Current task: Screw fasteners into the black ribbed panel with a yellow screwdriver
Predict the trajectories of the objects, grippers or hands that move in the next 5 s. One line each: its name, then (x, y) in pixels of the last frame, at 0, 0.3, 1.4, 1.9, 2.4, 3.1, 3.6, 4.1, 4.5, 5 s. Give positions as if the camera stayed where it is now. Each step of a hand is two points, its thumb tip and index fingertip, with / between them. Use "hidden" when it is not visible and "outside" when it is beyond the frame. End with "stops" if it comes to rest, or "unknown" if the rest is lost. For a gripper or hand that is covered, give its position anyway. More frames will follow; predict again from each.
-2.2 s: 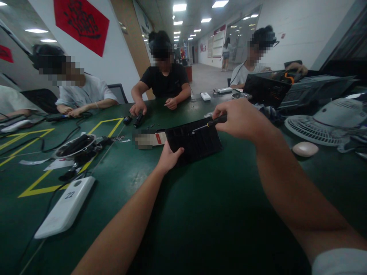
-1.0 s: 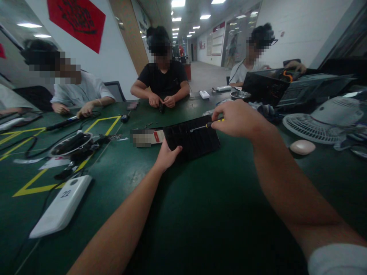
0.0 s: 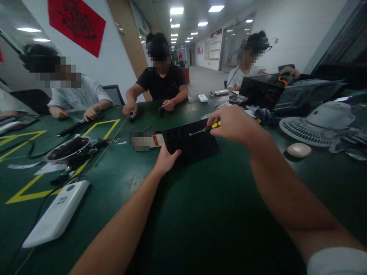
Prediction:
right hand: (214, 130)/(207, 128) (215, 129)/(206, 126) (215, 127)/(208, 125) (214, 128)/(206, 126) (214, 127)/(206, 125) (212, 128)/(205, 126) (209, 125)/(205, 124) (212, 127)/(203, 124) (207, 124)/(202, 125) (217, 122)/(211, 121)

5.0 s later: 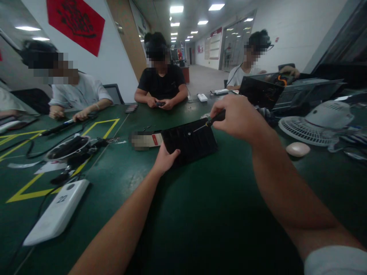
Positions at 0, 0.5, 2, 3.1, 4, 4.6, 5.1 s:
black ribbed panel: (189, 141) (190, 142) (193, 142) (193, 142) (196, 140) (231, 130) (262, 117)
yellow and black screwdriver: (210, 121) (204, 124) (208, 127) (227, 134) (237, 118) stops
black plastic stand bracket: hidden hidden hidden hidden hidden (226, 143) (242, 131)
small silver screw: (189, 134) (189, 133) (189, 136) (191, 135) (197, 132) hidden hidden
left hand: (179, 150)/(173, 138) (179, 150)/(173, 138) (181, 151)/(174, 138) (182, 151)/(176, 140) (185, 150)/(180, 139) (196, 164)/(196, 151) (196, 164)/(195, 157)
right hand: (217, 121)/(211, 120) (209, 124)/(204, 123) (211, 127)/(212, 125) (228, 135)/(230, 133) (215, 142)/(215, 138) (248, 144)/(244, 138) (265, 133)/(264, 131)

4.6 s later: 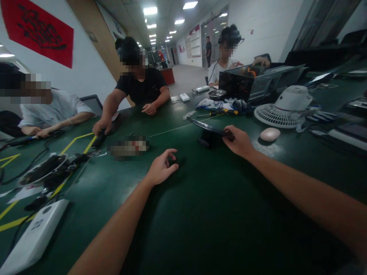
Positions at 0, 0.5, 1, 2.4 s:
black ribbed panel: (209, 128) (236, 111) hidden (166, 140)
black plastic stand bracket: (205, 141) (221, 126) hidden (219, 129)
left hand: (177, 166)/(177, 153) (177, 166)/(177, 159) (177, 165)/(176, 160) (177, 156)/(176, 153)
right hand: (225, 139)/(221, 133) (240, 125)/(240, 124) unknown

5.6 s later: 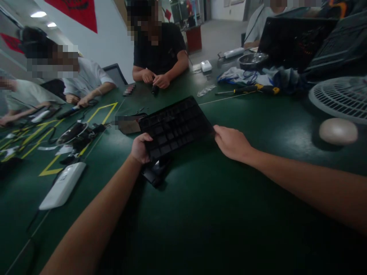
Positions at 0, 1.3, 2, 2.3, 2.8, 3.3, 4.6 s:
black ribbed panel: (177, 128) (168, 131) (121, 154) (133, 190) (107, 185) hidden (169, 178)
black plastic stand bracket: (156, 174) (159, 179) (202, 141) (202, 142) (207, 141) (207, 141) (211, 138)
left hand: (151, 138)/(164, 125) (158, 148)/(158, 141) (143, 132)/(143, 139) (143, 134)/(147, 145) (141, 155)/(150, 148) unknown
right hand: (216, 137)/(211, 139) (154, 188)/(158, 171) (198, 149)/(198, 135) (198, 150)/(198, 136) (201, 150)/(204, 136) (201, 151)/(203, 137) (205, 144)/(209, 136)

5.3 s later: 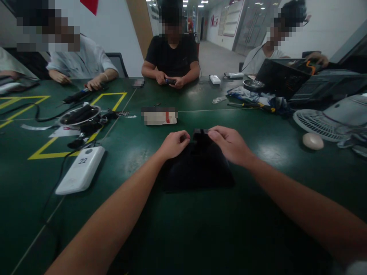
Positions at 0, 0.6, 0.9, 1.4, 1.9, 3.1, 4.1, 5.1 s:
black ribbed panel: (198, 165) (198, 167) (197, 165) (203, 166) (201, 164) (206, 138) (193, 131) (198, 130)
black plastic stand bracket: (200, 141) (195, 149) (195, 147) hidden hidden hidden hidden hidden
left hand: (189, 141)/(189, 142) (189, 141)/(190, 143) (187, 137)/(188, 138) (219, 151)/(206, 146) (202, 146)/(200, 147) (184, 113)/(198, 134) (179, 129)/(178, 125) (185, 132)/(181, 128)
right hand: (209, 131)/(205, 140) (197, 147)/(197, 151) (219, 133)/(214, 135) (219, 138)/(222, 139) (221, 139)/(221, 141) (212, 143)/(213, 128) (204, 130)/(208, 118) (236, 129)/(231, 124)

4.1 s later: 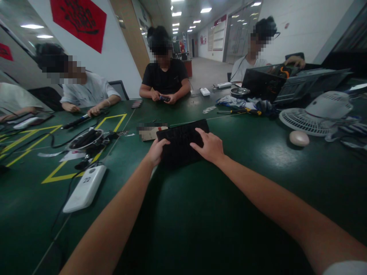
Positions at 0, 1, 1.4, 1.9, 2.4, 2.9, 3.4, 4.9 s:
right hand: (193, 141)/(197, 129) (225, 136)/(220, 132) (218, 128)/(217, 123) (190, 136)/(189, 129) (190, 137)/(187, 130) (192, 132)/(189, 130) (188, 135)/(186, 137) (232, 121)/(233, 114)

